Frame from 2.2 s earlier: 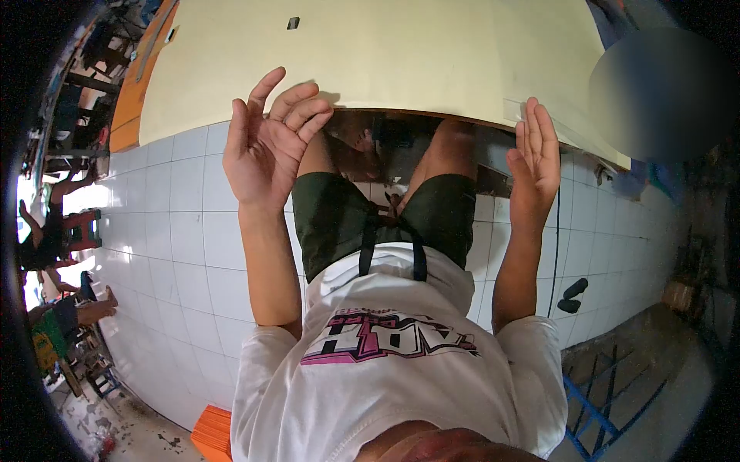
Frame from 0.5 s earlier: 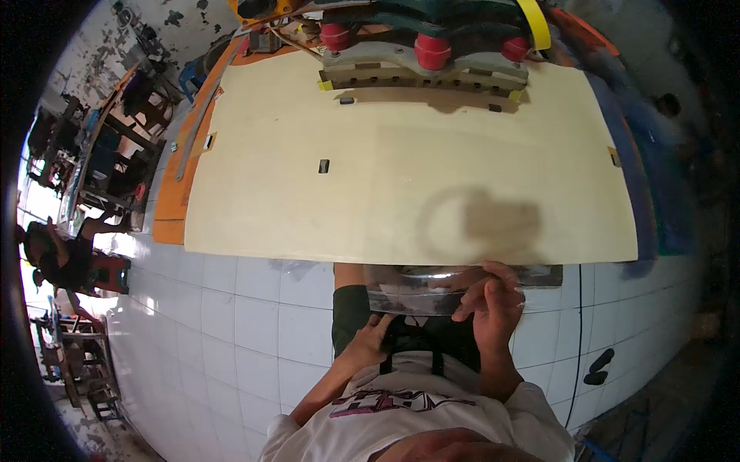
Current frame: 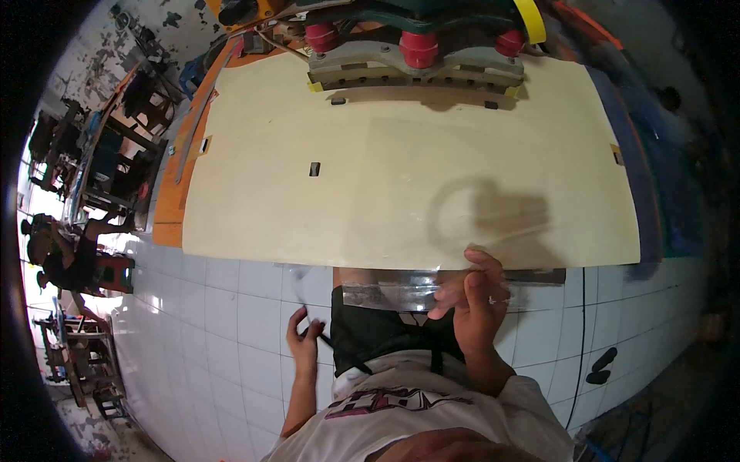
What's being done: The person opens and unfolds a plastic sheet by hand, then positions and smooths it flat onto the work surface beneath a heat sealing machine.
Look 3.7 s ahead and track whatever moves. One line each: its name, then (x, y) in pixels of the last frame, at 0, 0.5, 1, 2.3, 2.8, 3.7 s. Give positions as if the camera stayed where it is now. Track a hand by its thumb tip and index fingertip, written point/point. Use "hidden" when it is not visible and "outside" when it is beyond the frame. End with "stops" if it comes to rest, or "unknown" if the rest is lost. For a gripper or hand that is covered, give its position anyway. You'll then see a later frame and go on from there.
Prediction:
clear plastic sheet: (425, 243) (426, 242) (448, 239) (445, 225) (427, 192) (400, 178)
left hand: (316, 322)/(305, 308) (443, 347)/(439, 326) (491, 391)/(502, 379) (335, 269)/(339, 253) (329, 227)/(321, 240) (328, 132)/(334, 127)
right hand: (476, 276)/(464, 252) (474, 284)/(465, 260) (486, 293)/(478, 262) (556, 231)/(549, 215) (512, 155)/(518, 138) (502, 139)/(500, 136)

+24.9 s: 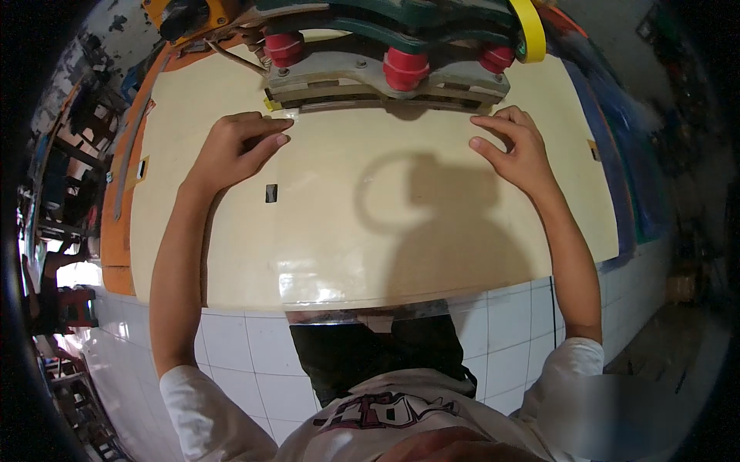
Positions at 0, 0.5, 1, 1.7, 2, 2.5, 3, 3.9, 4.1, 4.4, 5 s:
clear plastic sheet: (379, 200) (379, 201) (389, 215) stops
long clear plastic sheet: hidden hidden hidden (633, 157) (633, 157) (640, 161) (660, 191) (543, 443) (498, 348) (375, 192) (375, 160)
left hand: (280, 138)/(285, 124) (281, 138)/(284, 125) (260, 135)/(258, 139) (263, 133)/(258, 138) (264, 133)/(259, 136) (265, 131)/(259, 136) (268, 142)/(263, 139) outside (219, 366)/(208, 363) (164, 202)/(162, 197) unknown
right hand: (473, 145)/(477, 123) (474, 144)/(478, 122) (604, 108)/(602, 102) (619, 198)/(630, 202) (621, 199)/(634, 201) (652, 192)/(649, 195) (707, 170)/(701, 164) (704, 316)/(709, 309) (682, 232)/(685, 231) (572, 159)/(583, 160) (544, 162)/(563, 140)

